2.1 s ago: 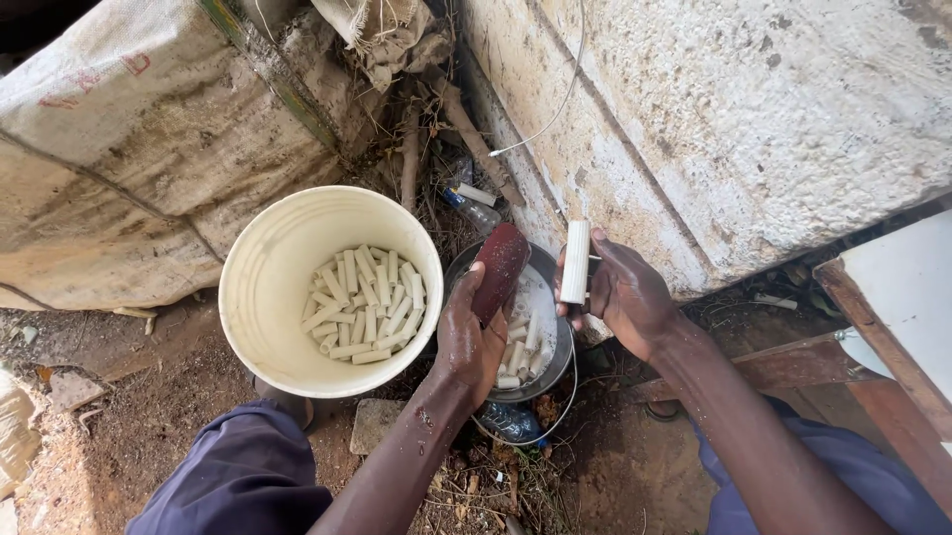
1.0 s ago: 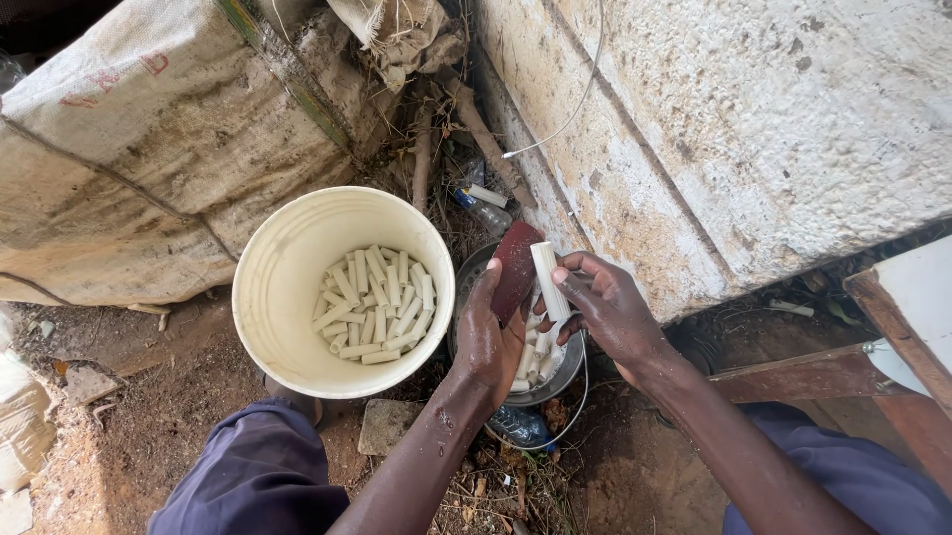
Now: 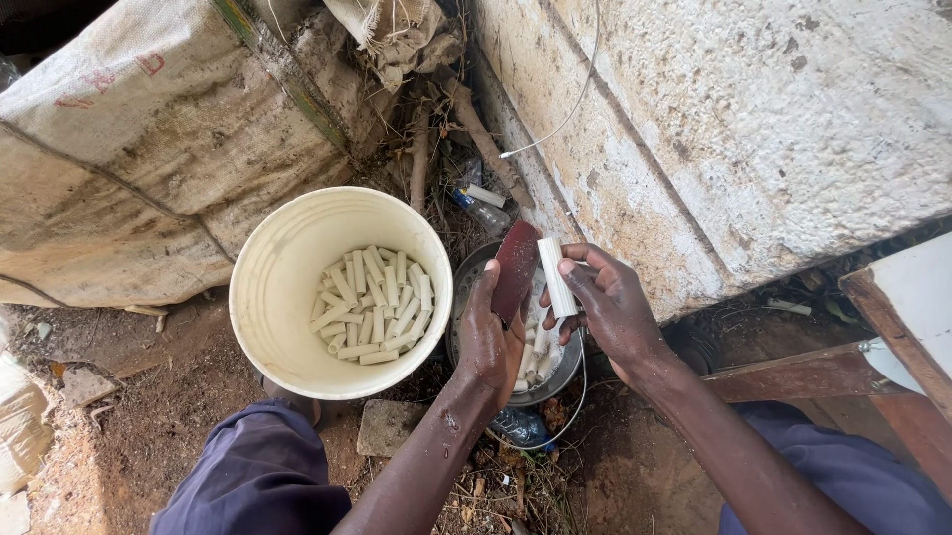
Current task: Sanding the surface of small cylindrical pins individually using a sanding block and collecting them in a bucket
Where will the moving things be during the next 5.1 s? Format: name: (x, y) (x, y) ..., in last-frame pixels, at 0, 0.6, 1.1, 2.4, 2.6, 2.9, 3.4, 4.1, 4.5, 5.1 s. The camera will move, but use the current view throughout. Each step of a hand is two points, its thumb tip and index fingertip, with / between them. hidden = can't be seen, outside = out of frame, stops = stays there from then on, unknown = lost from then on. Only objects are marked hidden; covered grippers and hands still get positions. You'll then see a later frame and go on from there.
dark red sanding block: (515, 269) (511, 277) (535, 286) (509, 269) (509, 270) (508, 269) (501, 258) (513, 275) (522, 283) (508, 270)
white cylindrical pin: (556, 276) (529, 287) (555, 253) (574, 244) (571, 247) (569, 252) (565, 254) (535, 284) (554, 253) (541, 271)
left hand: (495, 266)/(517, 251) (501, 255)/(520, 250) (529, 284)/(541, 275) (480, 266)/(502, 259) (481, 264)/(503, 256) (483, 262)/(501, 251) (477, 262)/(497, 243) (488, 270)/(504, 271) (497, 270)/(506, 268) (464, 256)/(513, 259)
right hand: (570, 262)/(551, 258) (532, 272)/(534, 245) (553, 253)/(553, 240) (584, 220)/(562, 212) (581, 223)/(557, 215) (578, 225)/(545, 213) (574, 230)/(545, 226) (523, 267)/(520, 261) (524, 270)/(521, 262) (516, 285)/(518, 277)

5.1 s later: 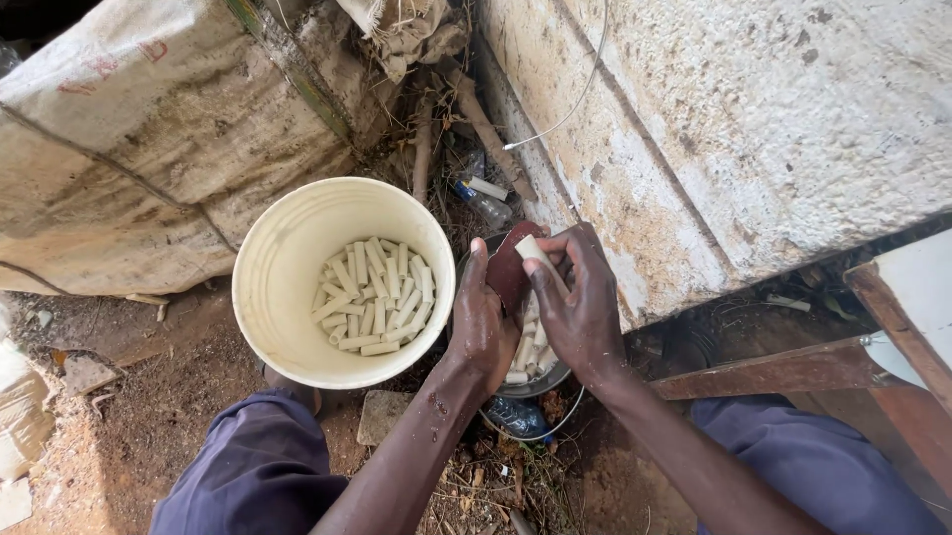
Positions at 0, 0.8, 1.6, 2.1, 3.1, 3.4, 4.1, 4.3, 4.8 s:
dark red sanding block: (510, 266) (486, 255) (494, 250) (504, 264) (492, 267) (496, 269) (503, 272) (506, 267) (499, 271)
white cylindrical pin: (543, 267) (513, 315) (536, 279) (555, 251) (569, 259) (575, 260) (563, 257) (560, 253) (586, 236)
left hand: (466, 252)/(515, 255) (456, 238)/(488, 247) (463, 238)/(496, 225) (489, 256)/(514, 255) (457, 253)/(479, 252) (464, 252)/(486, 250) (474, 253)/(499, 252) (476, 254)/(500, 253) (471, 255)/(491, 259)
right hand: (518, 281)/(520, 274) (520, 308)/(512, 300) (547, 269)/(531, 252) (542, 267)/(535, 255) (577, 251)/(556, 244) (575, 252)/(559, 248) (546, 256)/(559, 246) (534, 266)/(539, 249) (562, 242)/(565, 231)

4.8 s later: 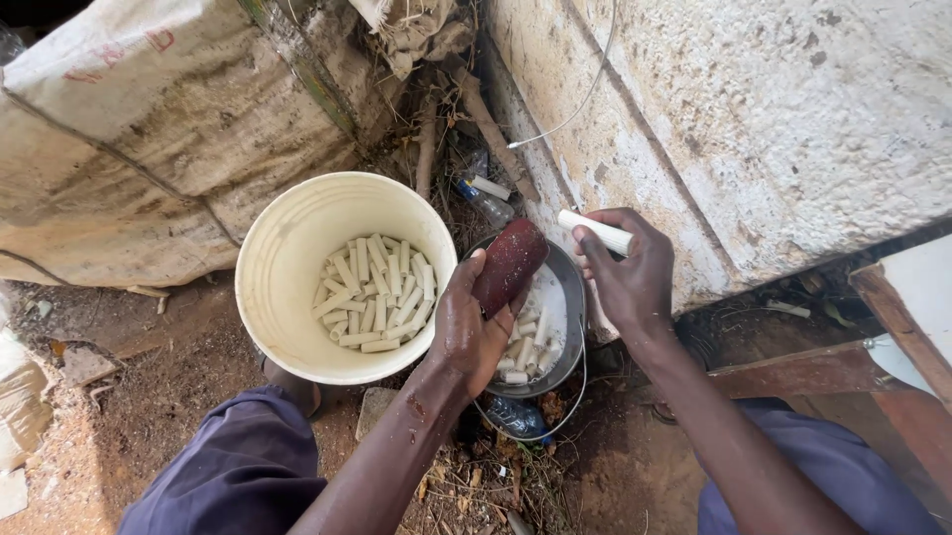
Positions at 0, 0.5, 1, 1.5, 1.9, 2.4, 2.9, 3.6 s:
dark red sanding block: (509, 265) (505, 261) (495, 251) (518, 269) (526, 271) (510, 260) (514, 261) (525, 262)
white cylindrical pin: (597, 232) (575, 246) (536, 267) (544, 258) (555, 273) (583, 233) (584, 231) (551, 257)
left hand: (481, 247)/(500, 253) (478, 245)/(498, 247) (476, 233)/(498, 228) (505, 268)/(532, 264) (516, 270)/(541, 265) (486, 259)/(505, 255) (490, 255)/(504, 248) (502, 253)/(527, 253)
right hand: (573, 237)/(576, 226) (600, 234)/(571, 235) (560, 266)/(537, 269) (545, 260)/(557, 222) (554, 268)/(565, 227) (597, 234)/(590, 202) (588, 235)/(594, 211) (549, 253)/(554, 231)

